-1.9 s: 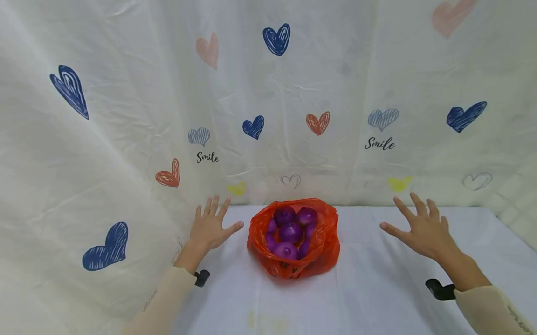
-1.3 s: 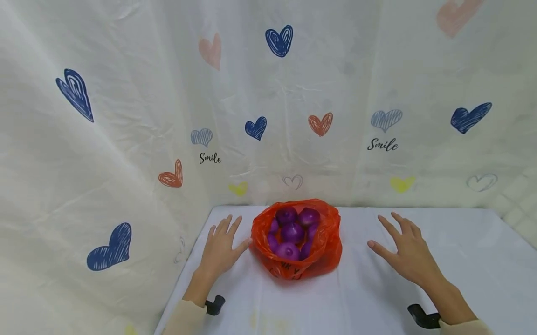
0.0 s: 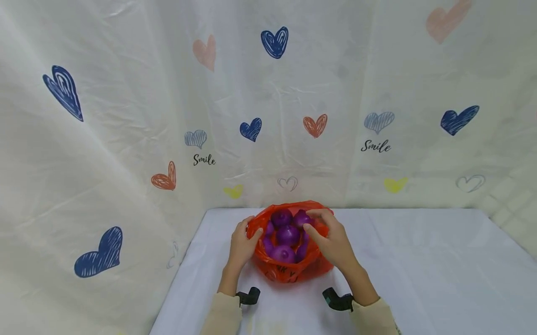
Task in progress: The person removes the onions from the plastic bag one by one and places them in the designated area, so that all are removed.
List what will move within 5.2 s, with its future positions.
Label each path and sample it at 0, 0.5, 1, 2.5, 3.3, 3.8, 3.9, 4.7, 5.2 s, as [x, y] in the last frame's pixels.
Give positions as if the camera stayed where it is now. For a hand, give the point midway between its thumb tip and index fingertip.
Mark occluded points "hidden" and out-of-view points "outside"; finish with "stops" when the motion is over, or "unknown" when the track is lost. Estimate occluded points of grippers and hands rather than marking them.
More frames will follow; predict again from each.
purple onion: [302, 251] [302, 251] [304, 250] [305, 248] [340, 217] [360, 217] [362, 219] [369, 234] [370, 235]
right hand: [313, 220] [300, 240] [314, 241] [310, 249] [346, 217] [366, 216] [369, 217] [377, 232] [378, 234]

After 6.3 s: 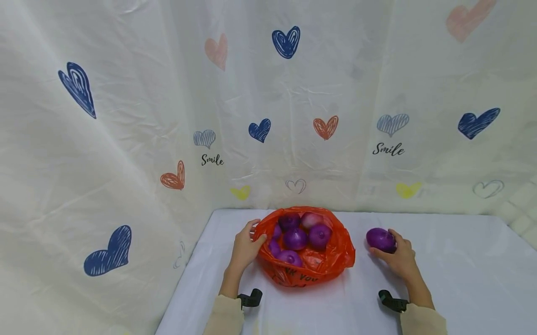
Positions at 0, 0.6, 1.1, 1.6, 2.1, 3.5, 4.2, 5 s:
purple onion: [320, 236] [320, 236] [320, 236] [320, 236] [319, 236] [318, 242] [319, 234] [351, 215]
right hand: [389, 239] [391, 234] [374, 215] [324, 226] [322, 231] [323, 242] [326, 234] [358, 216]

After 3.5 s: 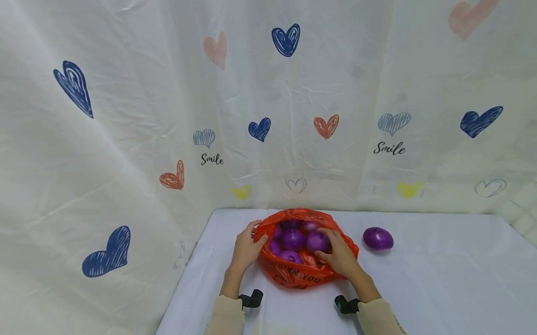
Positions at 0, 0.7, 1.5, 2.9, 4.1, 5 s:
purple onion: [318, 242] [319, 234] [351, 215] [412, 226] [410, 241] [410, 242]
right hand: [324, 241] [326, 234] [359, 216] [420, 225] [420, 239] [423, 232]

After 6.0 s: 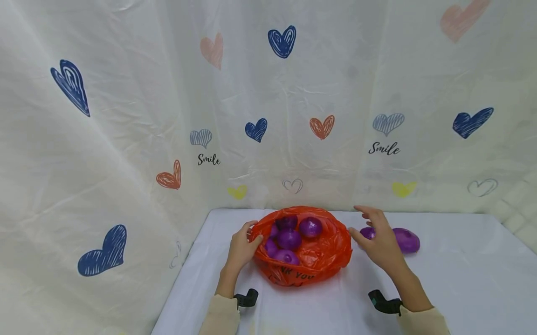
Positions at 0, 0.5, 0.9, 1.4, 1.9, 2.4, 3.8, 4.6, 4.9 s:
purple onion: [286, 258] [286, 258] [286, 258] [286, 258] [285, 258] [286, 260] [312, 230] [364, 213] [376, 211]
right hand: [360, 219] [317, 240] [308, 243] [295, 244] [290, 260] [290, 263] [321, 230] [374, 210] [387, 209]

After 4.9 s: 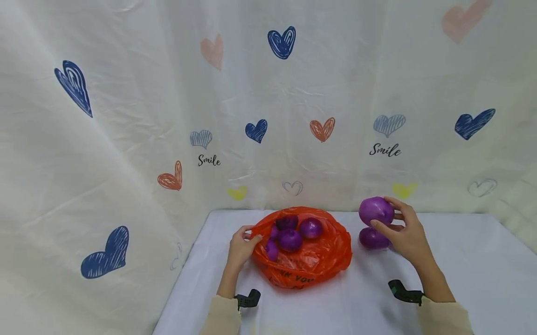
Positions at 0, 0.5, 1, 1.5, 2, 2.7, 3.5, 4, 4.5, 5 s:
purple onion: [376, 212] [412, 209] [433, 211] [442, 218] [442, 226] [439, 240] [439, 245] stops
right hand: [388, 210] [425, 206] [445, 208] [455, 214] [457, 221] [455, 236] [455, 242] stops

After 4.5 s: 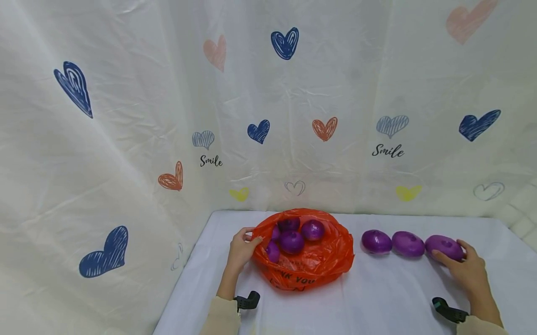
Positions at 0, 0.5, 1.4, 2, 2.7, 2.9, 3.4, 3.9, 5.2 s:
purple onion: [291, 242] [291, 242] [291, 242] [291, 242] [291, 242] [291, 242] [291, 241] [290, 241] [299, 233]
right hand: [460, 246] [461, 245] [427, 211] [355, 219] [304, 230] [300, 232] [297, 238] [297, 242] [306, 235]

